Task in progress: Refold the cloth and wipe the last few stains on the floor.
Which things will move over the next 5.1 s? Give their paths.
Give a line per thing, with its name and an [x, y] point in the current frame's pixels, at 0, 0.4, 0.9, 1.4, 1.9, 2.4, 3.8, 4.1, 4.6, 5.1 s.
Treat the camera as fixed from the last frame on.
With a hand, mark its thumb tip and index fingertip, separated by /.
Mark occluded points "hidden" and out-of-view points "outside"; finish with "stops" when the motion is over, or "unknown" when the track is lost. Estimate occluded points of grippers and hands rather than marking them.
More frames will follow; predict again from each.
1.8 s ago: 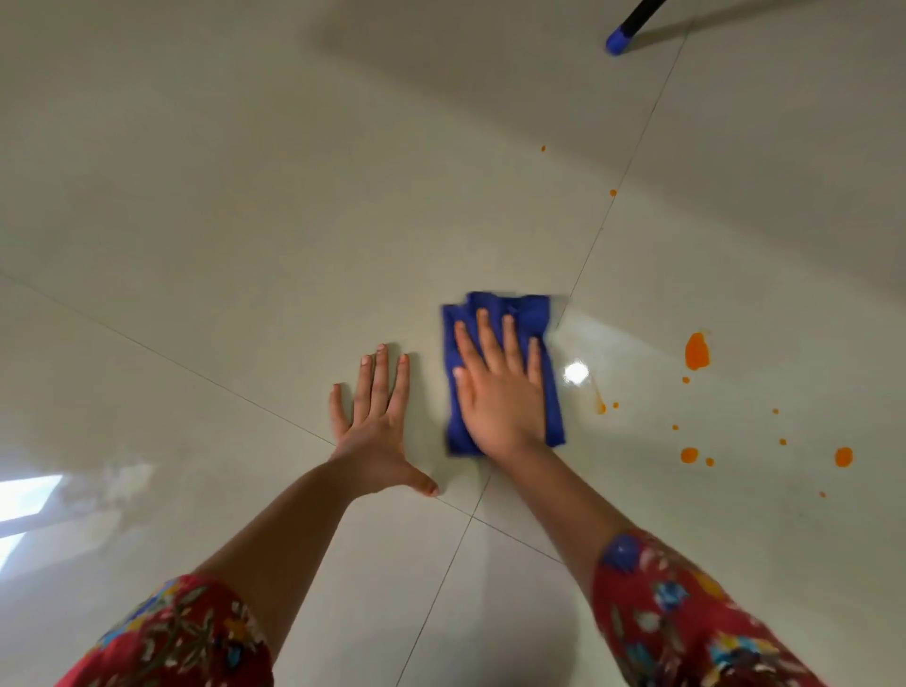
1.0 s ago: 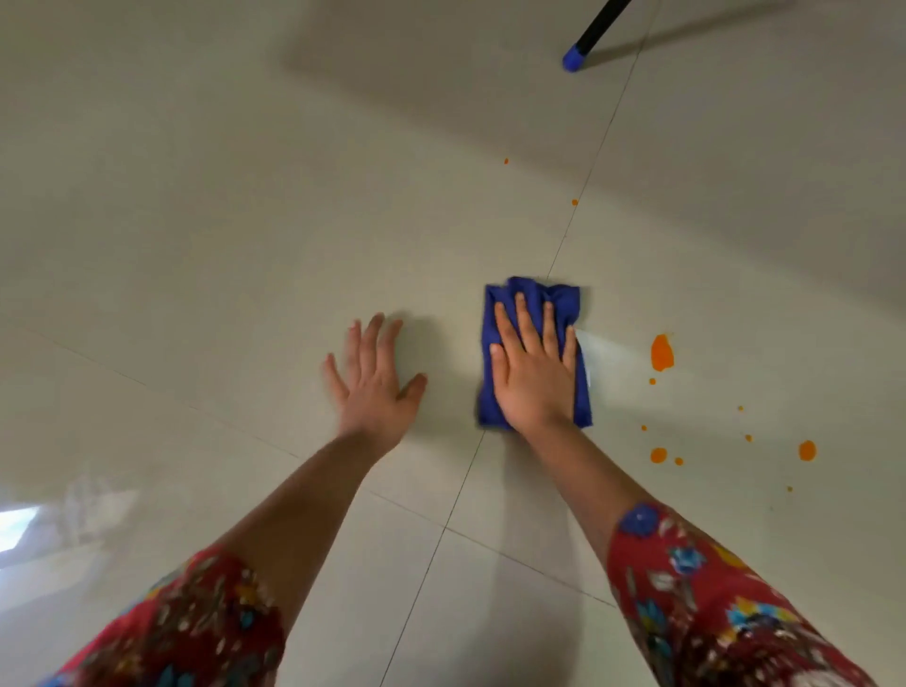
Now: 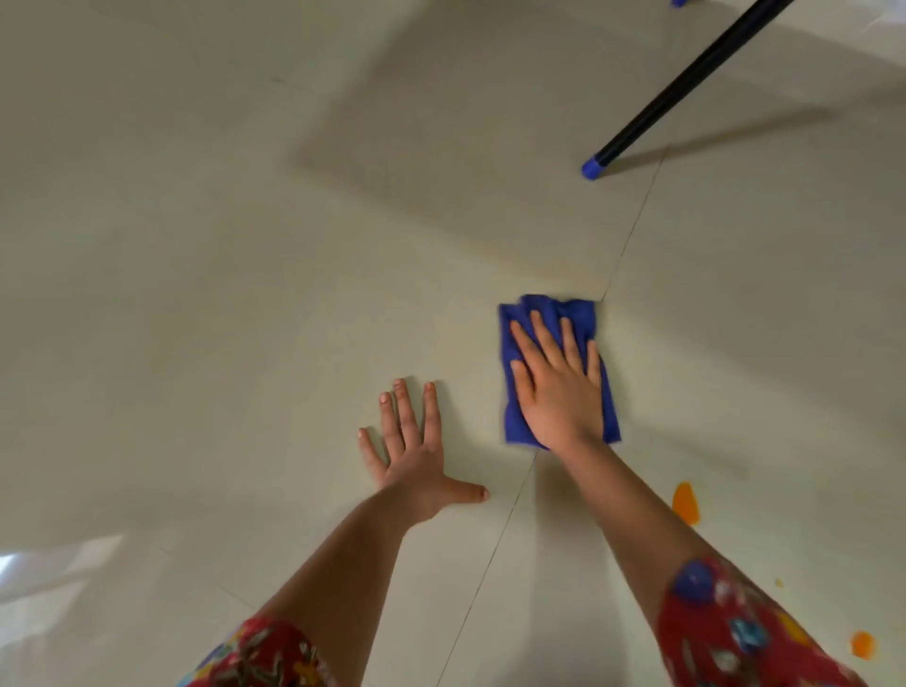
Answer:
blue cloth: [556, 373] [499, 355] [552, 447] [616, 434] [576, 568] [560, 648] outside outside outside [866, 624]
left hand: [488, 496]/[423, 383] [492, 498]/[425, 383] [492, 497]/[425, 383] [479, 494]/[427, 383] [409, 569]/[407, 510] [458, 617]/[459, 549] outside/[633, 634] outside/[634, 614] outside/[784, 605] outside/[759, 601]
right hand: [520, 362]/[522, 326] [460, 358]/[453, 320] [514, 443]/[506, 401] [576, 423]/[573, 381] [534, 550]/[542, 495] [524, 624]/[535, 563] outside outside/[832, 683] outside/[893, 639] [833, 595]/[844, 546]

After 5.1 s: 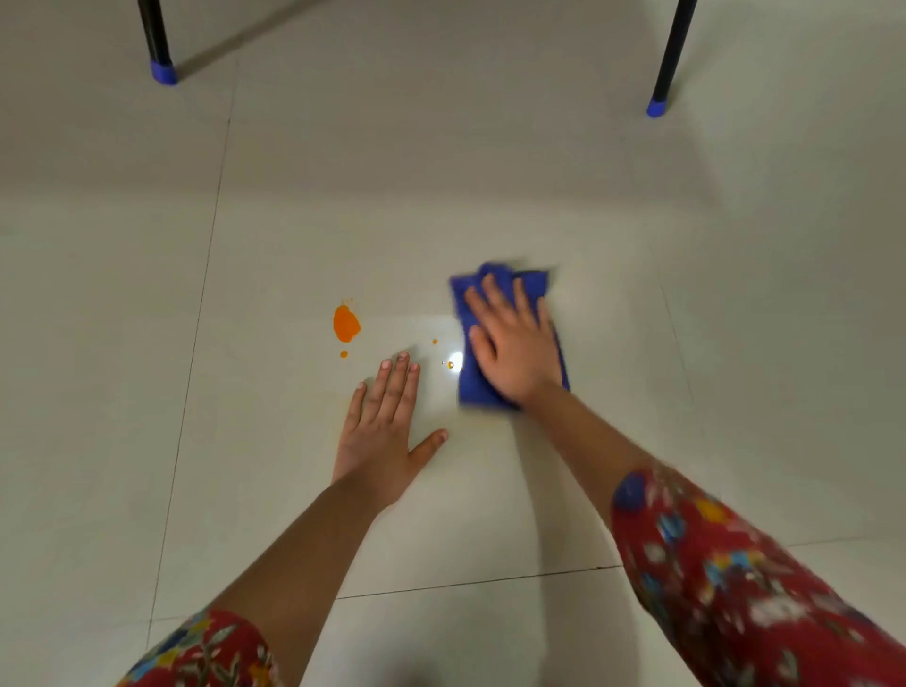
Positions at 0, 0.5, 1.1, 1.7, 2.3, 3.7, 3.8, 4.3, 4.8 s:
blue cloth: [508, 337] [498, 420] [562, 337] [436, 270] [357, 411] [233, 602] [228, 553] [165, 371] [220, 264]
left hand: [441, 424]/[406, 358] [415, 421]/[395, 356] [329, 415]/[280, 366] [326, 421]/[288, 371] [229, 430]/[211, 383] [65, 644]/[33, 600] [47, 641]/outside [29, 599]/outside [157, 412]/[108, 371]
right hand: [479, 330]/[478, 292] [465, 413]/[459, 370] [530, 318]/[546, 284] [410, 252]/[405, 228] [319, 424]/[298, 384] [203, 645]/[154, 610] [207, 587]/[158, 564] [125, 398]/[104, 357] [176, 282]/[171, 246]

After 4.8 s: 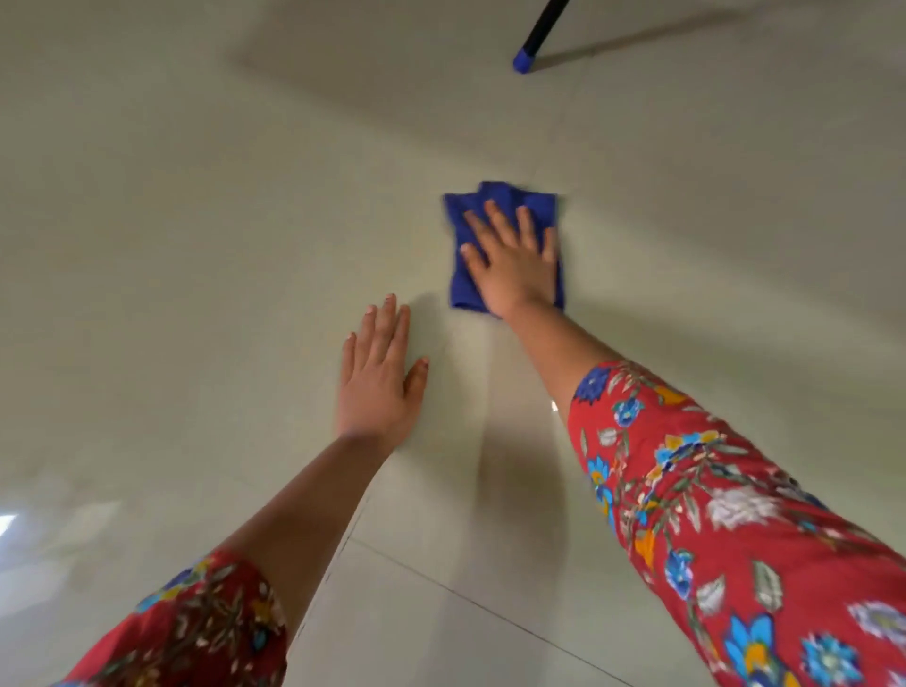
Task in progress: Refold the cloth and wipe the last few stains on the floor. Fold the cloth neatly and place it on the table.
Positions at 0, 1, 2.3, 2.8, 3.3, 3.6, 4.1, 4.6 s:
blue cloth: [505, 248] [893, 461] [682, 537] [418, 526] [609, 602] [638, 589] [658, 624] [666, 537]
left hand: [417, 357]/[399, 305] [666, 465]/[677, 398] [382, 489]/[366, 441] [313, 508]/[332, 489] [482, 470]/[502, 451] [644, 520]/[641, 500] [592, 521]/[589, 494] [663, 475]/[657, 491]
right hand: [466, 249]/[473, 215] [856, 430]/[896, 411] [639, 514]/[661, 471] [418, 500]/[395, 479] [648, 609]/outside [758, 604]/[705, 552] [819, 625]/[825, 643] [845, 451]/[837, 467]

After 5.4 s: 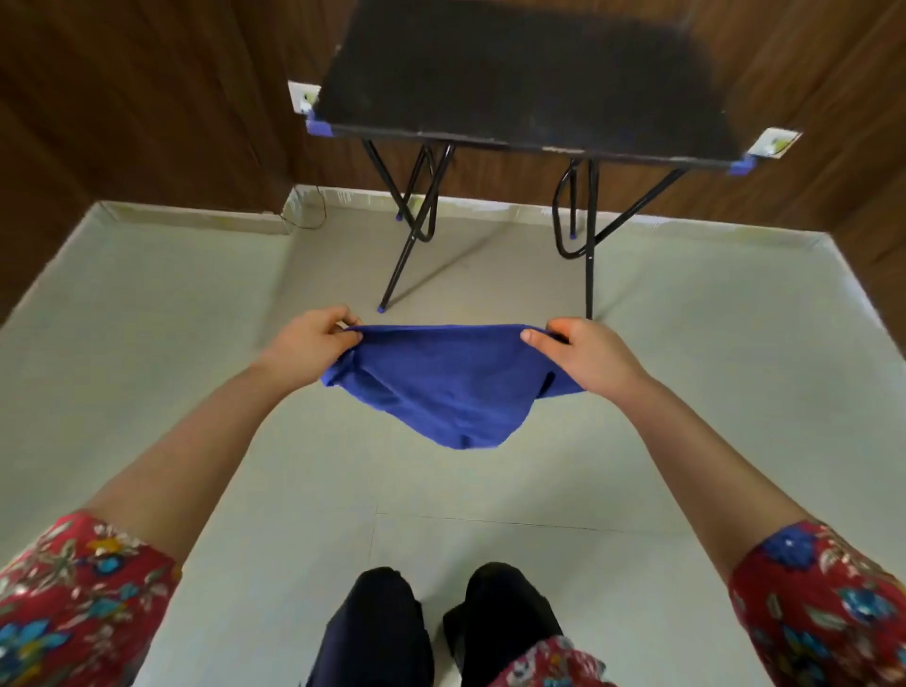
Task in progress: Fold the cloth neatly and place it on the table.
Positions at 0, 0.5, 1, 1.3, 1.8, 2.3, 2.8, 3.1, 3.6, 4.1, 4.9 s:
blue cloth: [456, 377] [431, 361] [345, 244] [387, 269] [430, 288] [449, 232] [411, 303] [428, 377] [409, 342] [431, 283] [486, 266]
left hand: [354, 335]/[362, 338] [241, 261]/[254, 257] [316, 143]/[333, 129] [405, 136]/[397, 156] [324, 174]/[294, 138] [291, 138]/[247, 87] [246, 59]/[268, 26] [362, 273]/[420, 331] [357, 272]/[357, 274] [372, 237]/[382, 180] [451, 242]/[450, 247]
right hand: [524, 331]/[563, 356] [597, 243]/[577, 221] [430, 189]/[432, 187] [374, 99]/[390, 92] [531, 150]/[524, 100] [527, 84]/[605, 90] outside/[498, 25] [540, 291]/[462, 327] [499, 284]/[495, 289] [509, 225]/[520, 178] [541, 229]/[520, 240]

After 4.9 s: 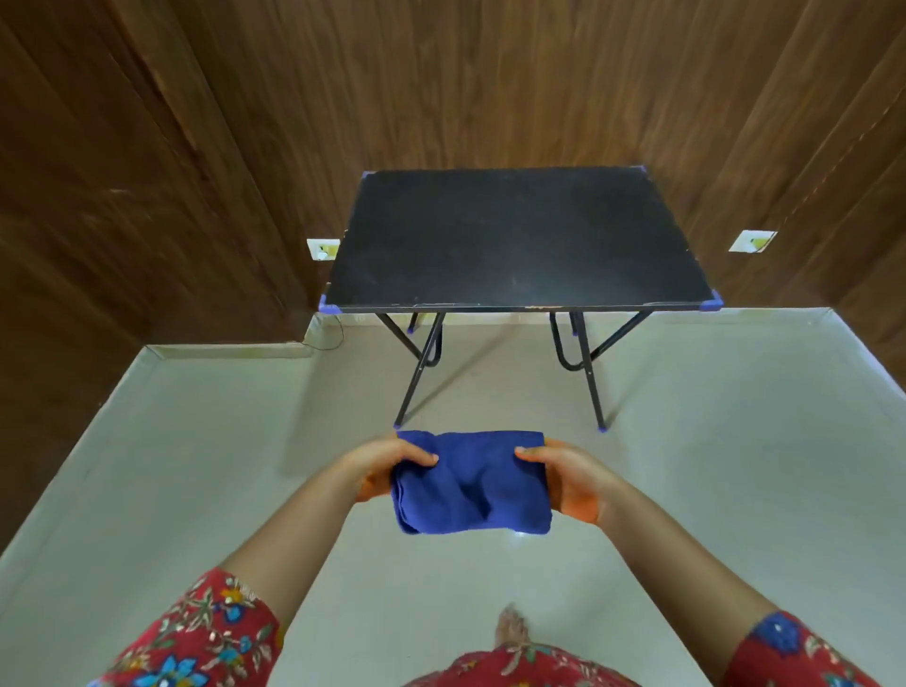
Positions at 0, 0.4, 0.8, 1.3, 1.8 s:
blue cloth: [471, 482] [501, 329] [486, 311] [474, 270] [481, 246]
left hand: [439, 467]/[441, 458] [440, 350]/[432, 325] [430, 279]/[454, 281] [448, 266]/[451, 269] [470, 262]/[470, 278]
right hand: [515, 449]/[500, 449] [545, 354]/[538, 341] [541, 279]/[513, 276] [500, 262]/[501, 259] [486, 228]/[485, 213]

